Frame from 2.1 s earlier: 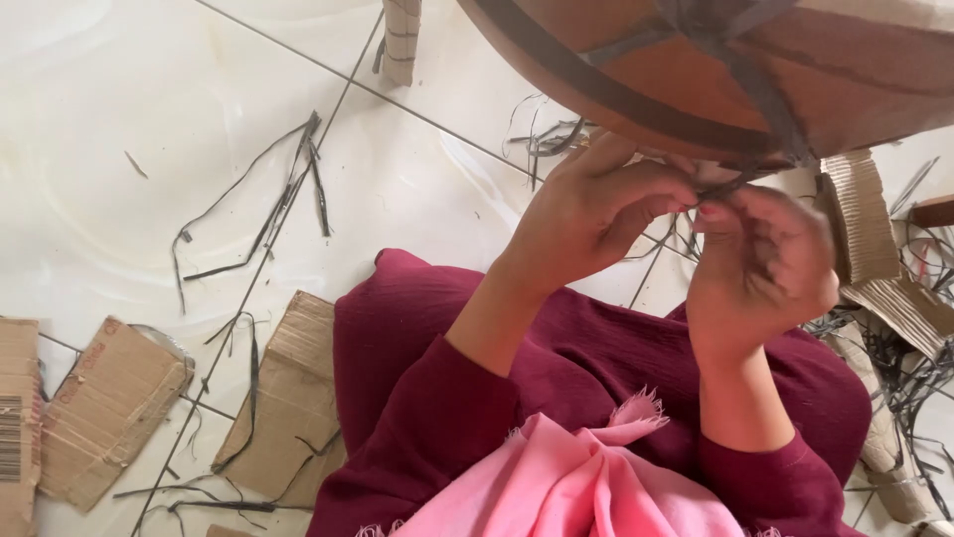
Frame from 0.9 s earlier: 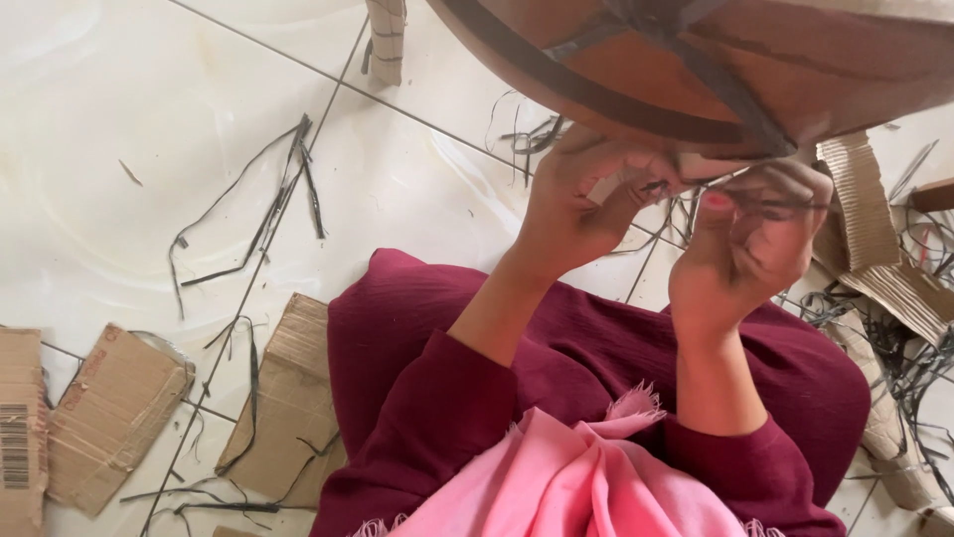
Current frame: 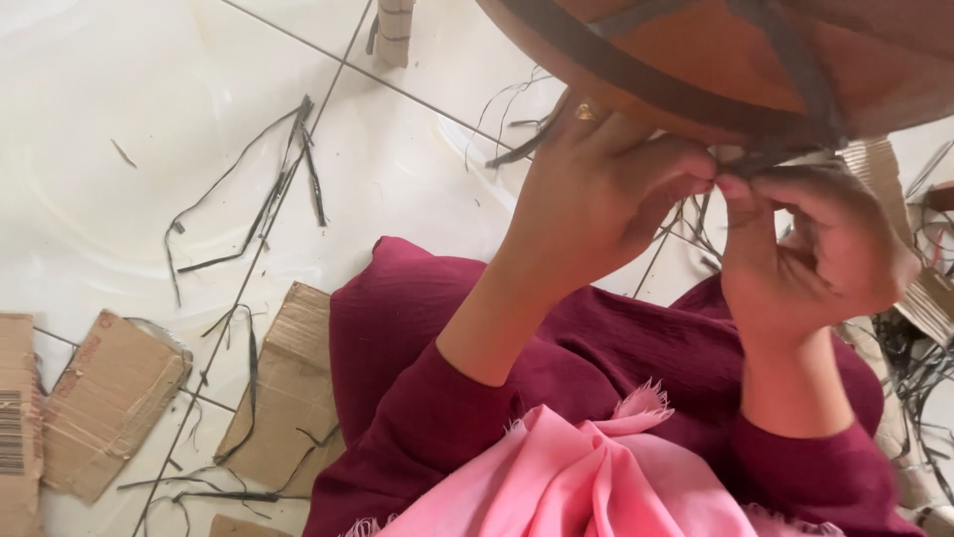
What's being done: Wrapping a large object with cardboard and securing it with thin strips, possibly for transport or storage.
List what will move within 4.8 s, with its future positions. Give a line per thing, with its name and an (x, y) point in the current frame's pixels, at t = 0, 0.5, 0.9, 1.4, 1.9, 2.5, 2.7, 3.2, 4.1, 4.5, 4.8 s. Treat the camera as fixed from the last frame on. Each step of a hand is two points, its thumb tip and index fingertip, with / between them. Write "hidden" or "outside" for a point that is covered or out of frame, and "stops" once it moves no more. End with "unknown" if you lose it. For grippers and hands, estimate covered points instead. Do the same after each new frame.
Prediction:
dark plastic tying strip: (721, 169) (709, 163) (708, 159) (698, 172) (693, 166) (696, 178) (707, 170) (720, 176) stops
dark plastic tying strip: hidden hidden hidden hidden hidden hidden hidden hidden hidden (621, 246) (648, 250)
left hand: (703, 180)/(697, 177) (693, 181)/(696, 171) (684, 163)/(693, 161) (673, 204)/(688, 184) (680, 189)/(685, 190) (664, 206)/(664, 182) (659, 186)/(653, 176) (609, 383)/(594, 355) (638, 332)/(664, 305) (636, 303)/(645, 266) (674, 251)/(642, 244)
right hand: (725, 163)/(761, 176) (724, 161)/(716, 167) (743, 166)/(715, 166) (721, 190)/(713, 169) (706, 180)/(705, 173) (694, 195)/(737, 177) (729, 179)/(798, 167) (590, 309)/(584, 316) (660, 250)/(691, 210) (645, 258)/(644, 254) (693, 270)/(678, 274)

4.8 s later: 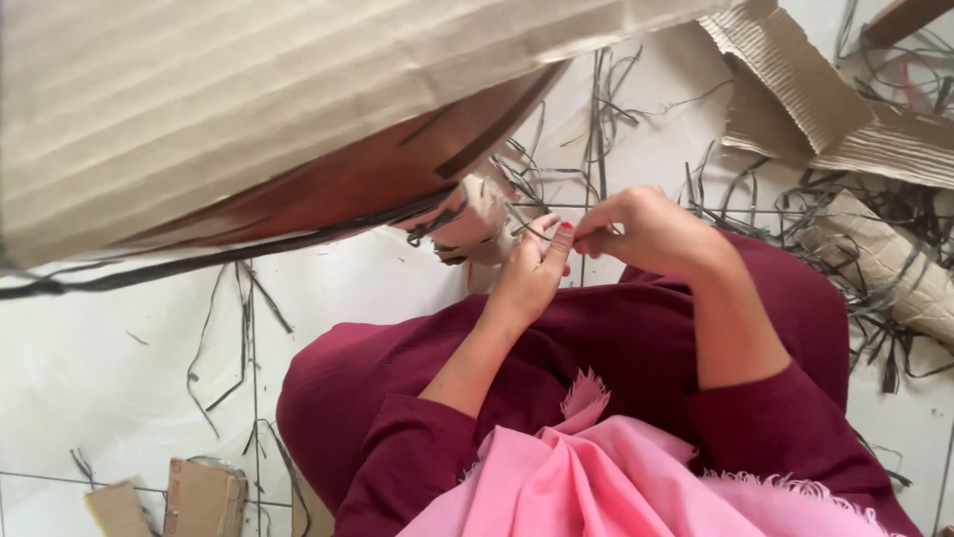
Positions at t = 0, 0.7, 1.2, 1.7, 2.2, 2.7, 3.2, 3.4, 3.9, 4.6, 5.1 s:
dark plastic tying strip: (549, 234) (623, 144) (558, 169) (524, 195) (483, 226) (510, 236) (483, 228) (486, 219) (491, 224) (492, 229) (445, 241)
left hand: (570, 228)/(559, 223) (413, 238)/(415, 246) (427, 187)/(421, 168) (390, 176)/(396, 175) (448, 291)/(439, 270) (482, 244)/(487, 240) (473, 244)/(474, 247) (471, 250)/(474, 259) (472, 254)/(467, 267) (466, 265)/(458, 274) (403, 188)/(429, 208)
right hand: (590, 241)/(580, 249) (633, 146)/(635, 137) (543, 131)/(547, 160) (537, 150)/(527, 135) (528, 203)/(522, 200) (490, 267)/(487, 270) (505, 221)/(501, 228) (510, 224)/(510, 221) (524, 228)/(522, 208) (529, 241)/(529, 221) (453, 262)/(442, 277)

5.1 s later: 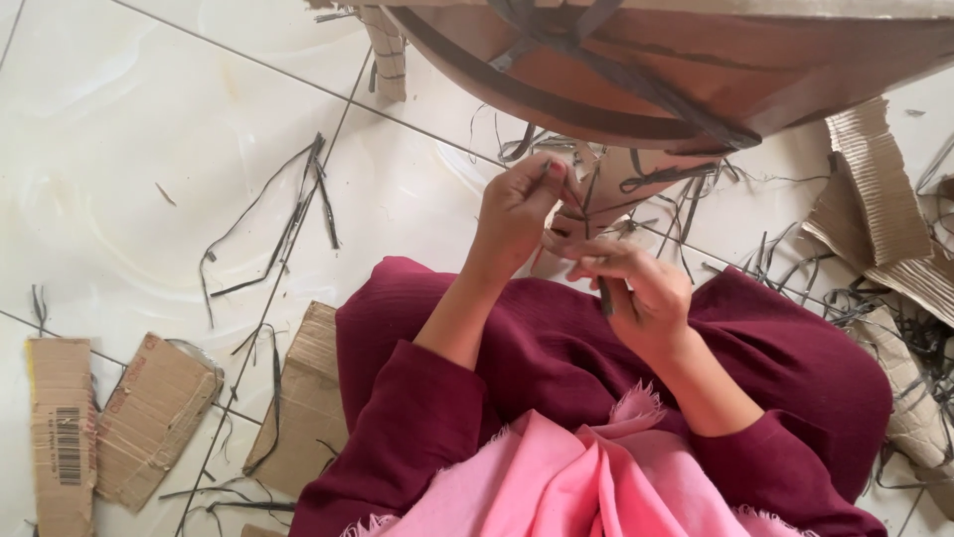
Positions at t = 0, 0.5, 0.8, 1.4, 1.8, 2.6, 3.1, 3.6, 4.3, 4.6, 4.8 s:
dark plastic tying strip: (587, 227) (622, 193) (621, 193) (631, 207) (622, 205) (619, 203) (612, 195) (617, 204) (616, 197) (630, 200) (662, 174)
left hand: (563, 162)/(579, 191) (555, 140)/(576, 154) (607, 214)/(606, 181) (630, 225)/(617, 212) (624, 211)/(627, 212) (608, 208)/(588, 163) (615, 204)/(580, 211) (608, 219)/(568, 168) (598, 185)/(566, 176) (594, 175)/(588, 161) (556, 236)/(538, 204)
right hand: (588, 249)/(574, 260) (698, 233)/(680, 238) (701, 243)/(682, 242) (656, 266)/(640, 277) (613, 228)/(631, 210) (638, 191)/(619, 206) (632, 198)/(624, 201) (621, 210)/(624, 215) (648, 235)/(655, 229) (679, 230)/(689, 226) (626, 260)/(646, 217)

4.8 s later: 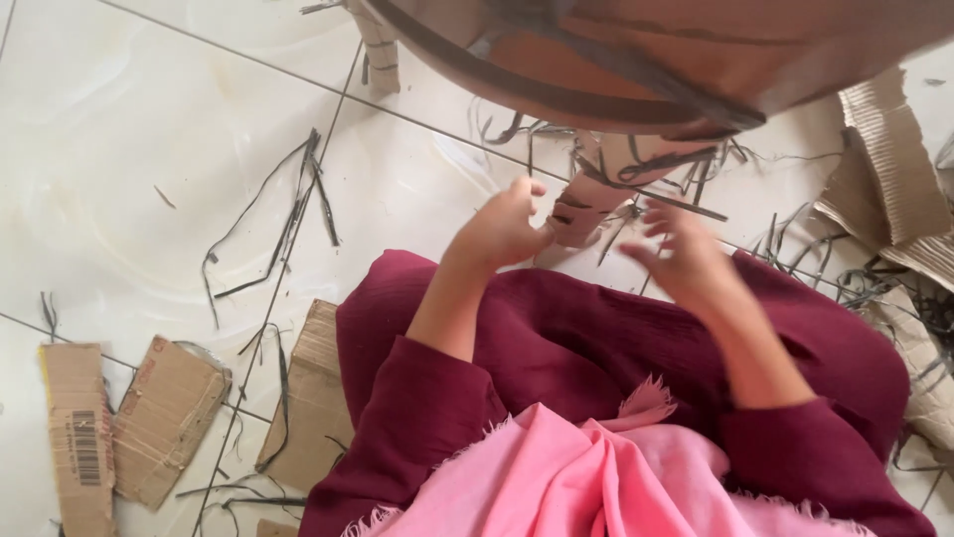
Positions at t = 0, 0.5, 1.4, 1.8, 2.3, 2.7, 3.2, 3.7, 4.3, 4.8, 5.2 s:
dark plastic tying strip: hidden hidden hidden hidden hidden hidden (830, 381) (912, 377) (768, 183) (768, 174) (796, 135)
left hand: (556, 229)/(538, 196) (609, 221)/(577, 203) (655, 192)/(626, 178) (622, 298)/(610, 271) (743, 391)/(780, 369) (718, 384)/(720, 354) (711, 375)/(711, 347) (712, 380)/(715, 349) (613, 232)/(646, 233) (630, 196)/(652, 184) (618, 182)/(641, 167)
right hand: (629, 250)/(649, 205) (550, 216)/(593, 184) (594, 188)/(617, 161) (735, 255)/(761, 204) (792, 356)/(811, 336) (839, 403)/(858, 395) (813, 396)/(870, 374) (913, 364)/(914, 368) (770, 196)/(763, 192) (773, 191)/(782, 153) (810, 161)/(804, 147)

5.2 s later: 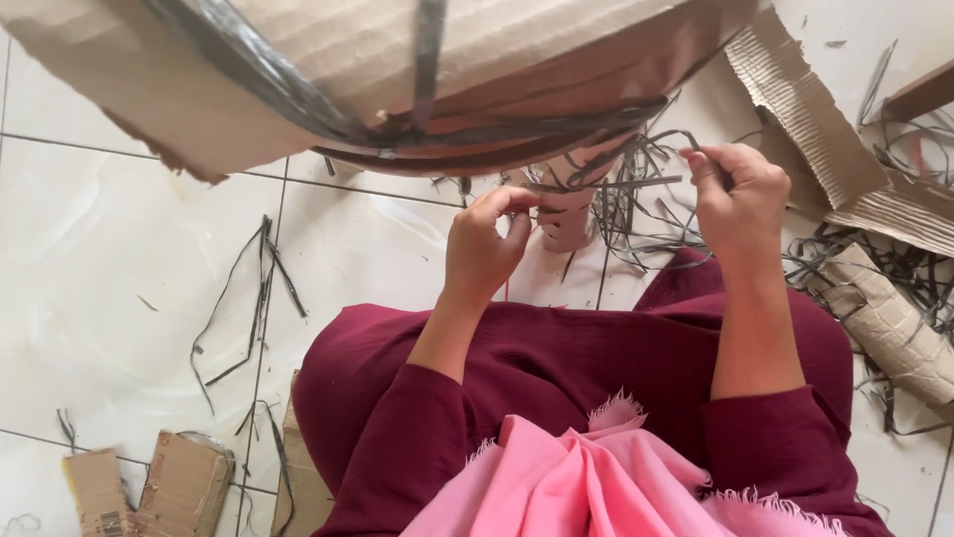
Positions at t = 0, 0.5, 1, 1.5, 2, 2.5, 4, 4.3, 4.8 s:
dark plastic tying strip: (678, 142) (611, 250) (606, 257) (695, 227) (648, 135) (623, 151) (580, 215) (570, 216) (577, 205)
left hand: (522, 218)/(537, 201) (604, 242)/(611, 258) (593, 257)/(594, 263) (563, 219)/(552, 209) (561, 198)/(522, 169) (567, 182)/(535, 126) (573, 215)/(590, 209) (574, 217)/(584, 215) (564, 207)/(572, 197)
right hand: (697, 162)/(688, 151) (620, 275)/(613, 271) (629, 260)/(621, 253) (717, 223)/(720, 221) (654, 133)/(654, 134) (614, 114)/(611, 142) (576, 234)/(574, 236) (566, 228)/(570, 211) (579, 209)/(577, 212)

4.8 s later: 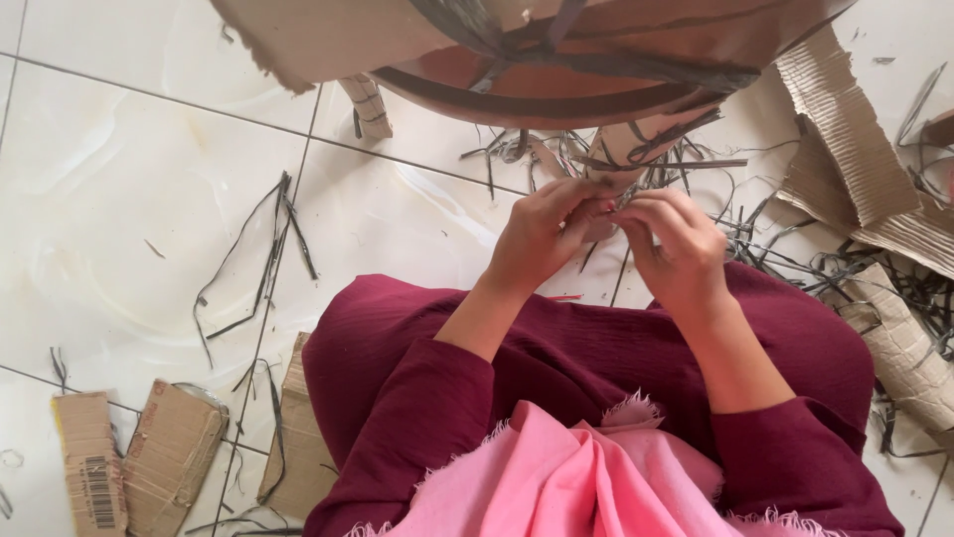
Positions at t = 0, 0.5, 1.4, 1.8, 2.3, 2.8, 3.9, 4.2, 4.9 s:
dark plastic tying strip: (617, 201) (592, 197) (604, 186) (609, 191) (610, 200) (608, 197) (602, 193) stops
left hand: (602, 203)/(613, 193) (592, 187)/(584, 156) (543, 173)/(557, 176) (594, 185)/(599, 187) (586, 191)/(585, 201) (600, 184)/(603, 184) (596, 196)/(601, 188) (600, 202)/(604, 194) (576, 203)/(598, 194)
right hand: (618, 206)/(616, 208) (611, 207)/(606, 209) (655, 174)/(646, 177) (654, 178)/(642, 183) (618, 212)/(618, 217) (618, 224)/(618, 218) (611, 196)/(612, 195) (603, 187)/(617, 185) (591, 203)/(596, 197)

